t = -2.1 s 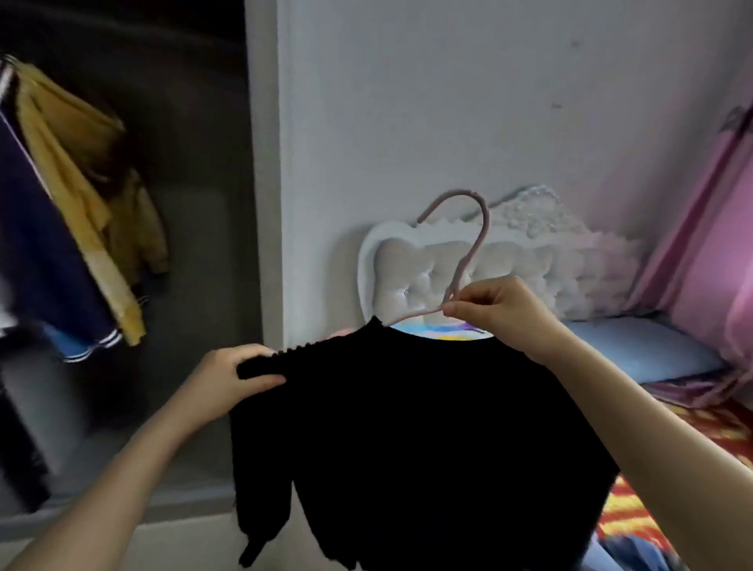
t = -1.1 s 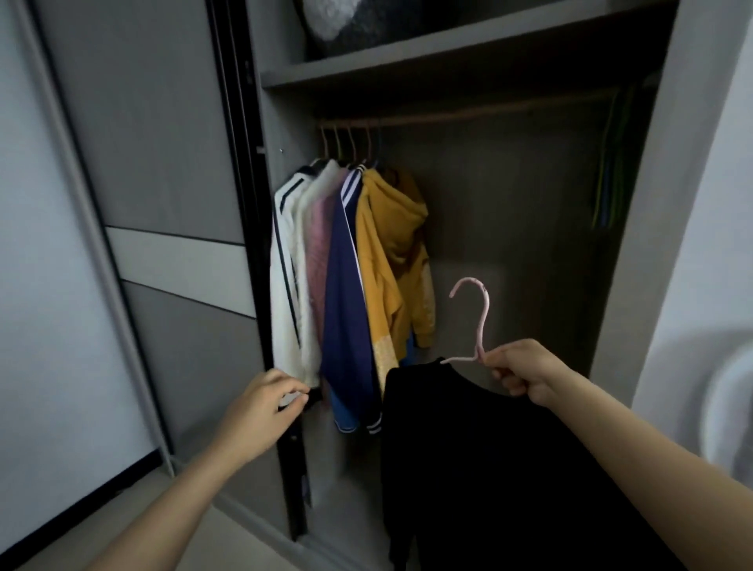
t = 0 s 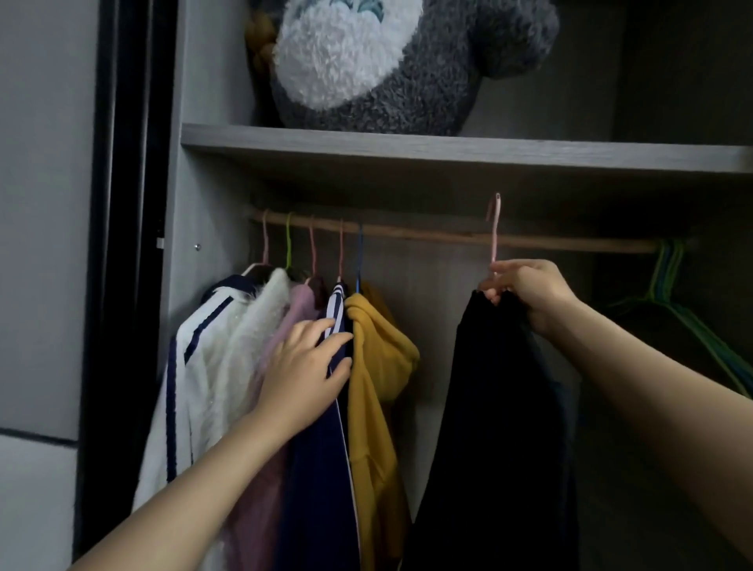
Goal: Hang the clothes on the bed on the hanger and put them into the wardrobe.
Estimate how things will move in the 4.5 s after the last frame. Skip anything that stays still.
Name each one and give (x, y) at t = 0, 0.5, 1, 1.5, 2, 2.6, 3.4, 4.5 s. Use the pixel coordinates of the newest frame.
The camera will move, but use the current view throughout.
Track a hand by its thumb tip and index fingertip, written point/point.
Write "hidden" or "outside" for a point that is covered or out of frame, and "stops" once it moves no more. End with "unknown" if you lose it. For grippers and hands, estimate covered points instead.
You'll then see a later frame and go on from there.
plain black long-sleeved top: (500, 441) (452, 370) (414, 377) (426, 387) (426, 387) (426, 387) (426, 387) hidden
pink hanger: (493, 271) (435, 251) (390, 274) (395, 281) (395, 281) (395, 281) hidden hidden
lime green hanger: hidden hidden hidden hidden hidden (638, 295) (596, 441) hidden
left hand: (347, 352)/(350, 325) (347, 336)/(352, 307) (355, 336)/(353, 311) (395, 336)/(391, 318) (519, 376)/(508, 370) (542, 396)/(543, 366) (570, 464)/(540, 405) unknown
right hand: (493, 288)/(486, 271) (442, 264)/(431, 261) (396, 288)/(385, 289) (432, 260)/(434, 279) (631, 316)/(635, 295) outside/(741, 338) outside unknown

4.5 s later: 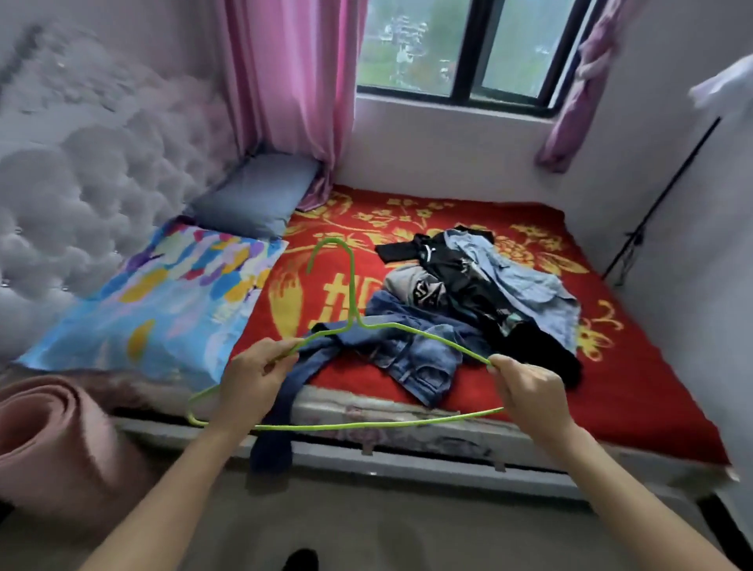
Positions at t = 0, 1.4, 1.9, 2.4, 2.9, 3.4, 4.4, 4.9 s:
lime green hanger: (354, 324) (510, 280) (523, 281) (542, 287) (503, 272) (473, 276) (494, 272) (505, 279)
black printed sweatshirt: (482, 300) (482, 300) (482, 300) (482, 300) (482, 300) (482, 300) (467, 298) (473, 311)
left hand: (290, 356)/(298, 339) (476, 281)/(480, 277) (506, 269)/(491, 283) (432, 290)/(425, 280) (422, 301)/(412, 293) (410, 293)/(400, 288) (446, 274)/(438, 277) (455, 272)/(454, 268)
right hand: (490, 356)/(488, 358) (579, 326)/(593, 330) (514, 277)/(514, 284) (532, 289)/(525, 286) (497, 273)/(502, 279) (467, 280)/(468, 279) (489, 281)/(488, 275) (497, 288)/(502, 280)

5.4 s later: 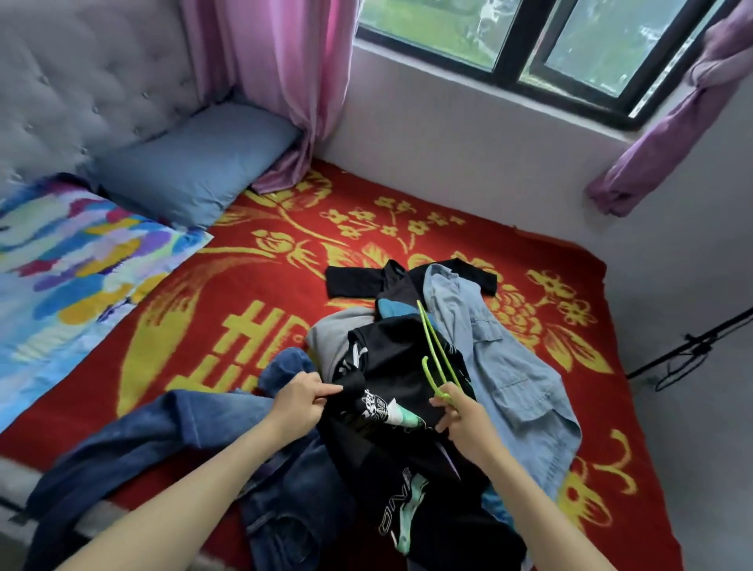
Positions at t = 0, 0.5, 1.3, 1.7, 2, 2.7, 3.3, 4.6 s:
lime green hanger: (441, 383) (364, 391) (462, 283) (374, 353) (419, 360) (475, 389) (380, 406) (259, 342)
black printed sweatshirt: (400, 430) (411, 456) (362, 384) (330, 454) (347, 461) (343, 471) (349, 481) (327, 433)
left hand: (319, 393)/(338, 378) (314, 422)/(334, 404) (361, 284)/(373, 290) (332, 395)/(330, 408) (273, 428)/(280, 421) (272, 445)/(287, 433) (360, 424)/(348, 414) (250, 357)/(251, 342)
right hand: (456, 418)/(435, 404) (355, 415)/(363, 400) (425, 292)/(463, 290) (356, 357)/(375, 356) (426, 375)/(410, 344) (457, 363)/(491, 405) (363, 377)/(372, 419) (499, 382)/(490, 379)

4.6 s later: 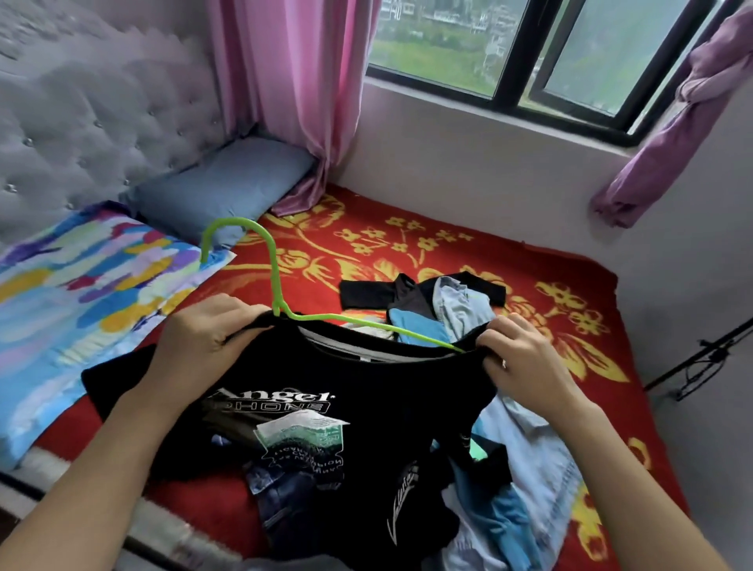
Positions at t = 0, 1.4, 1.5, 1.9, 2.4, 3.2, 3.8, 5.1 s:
lime green hanger: (282, 312) (382, 244) (362, 266) (104, 378) hidden hidden hidden hidden
black printed sweatshirt: (341, 436) (345, 402) (342, 412) (237, 523) hidden hidden hidden hidden
left hand: (276, 312)/(275, 313) (218, 288)/(232, 267) (196, 316)/(200, 297) outside unknown
right hand: (492, 354)/(484, 352) (423, 271)/(442, 296) (404, 286)/(426, 309) (186, 361)/(224, 369) unknown

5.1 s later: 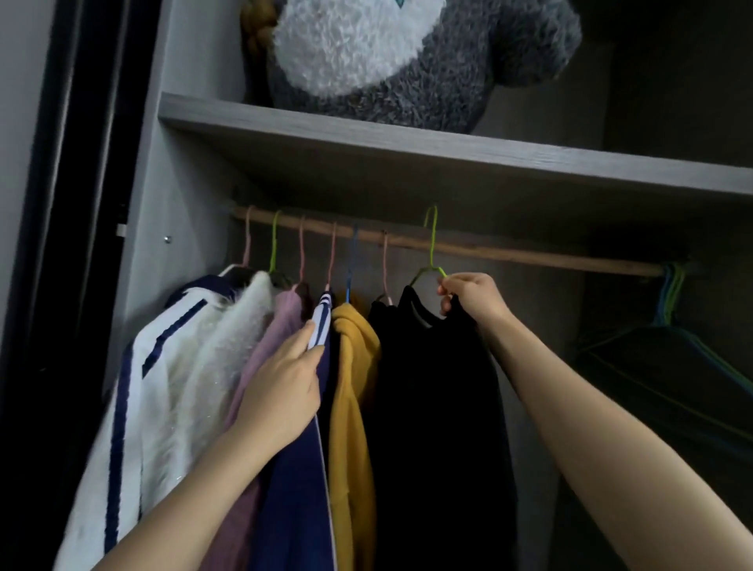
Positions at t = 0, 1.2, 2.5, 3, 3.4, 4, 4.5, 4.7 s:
lime green hanger: (431, 266) (413, 293) hidden hidden hidden hidden hidden hidden
black printed sweatshirt: (447, 436) (427, 450) (427, 450) hidden hidden hidden hidden hidden
blue hanger: (659, 324) (656, 323) outside hidden hidden hidden hidden hidden
left hand: (312, 358)/(325, 326) (558, 473)/(549, 436) outside/(634, 513) unknown
right hand: (444, 284)/(439, 294) outside outside unknown

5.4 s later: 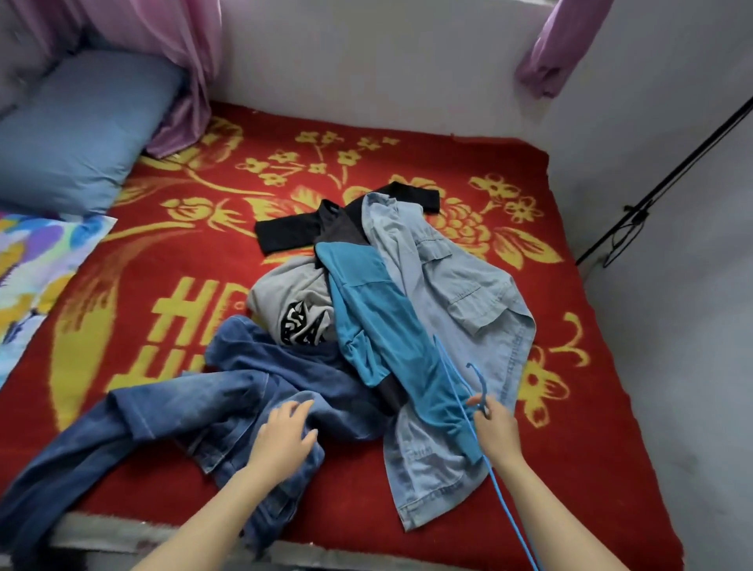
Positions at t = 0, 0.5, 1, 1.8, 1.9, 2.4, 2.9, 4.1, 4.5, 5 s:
blue hanger: (476, 412) (473, 409) (482, 419) (388, 358) (363, 356) (329, 393) (329, 390) (322, 402) (328, 372) (395, 275)
teal and charcoal sweatshirt: (382, 324) (382, 324) (380, 316) (329, 317) (323, 327) (291, 369) (308, 380) (299, 421) (313, 409) (280, 422)
left hand: (316, 423)/(310, 393) (348, 383)/(344, 384) (371, 371)/(370, 367) (291, 348)/(298, 333) (284, 361)/(294, 345) (189, 461)/(203, 439) (246, 419)/(253, 434) (247, 476)/(268, 459) (284, 364)/(281, 371) (183, 312)/(193, 306)
right hand: (478, 415)/(465, 409) (474, 416)/(464, 416) (478, 431)/(470, 425) (360, 371)/(376, 344) (336, 378)/(348, 343) (317, 414)/(313, 380) (331, 412)/(313, 408) (294, 394)/(299, 384) (305, 399)/(302, 388) (399, 284)/(379, 278)

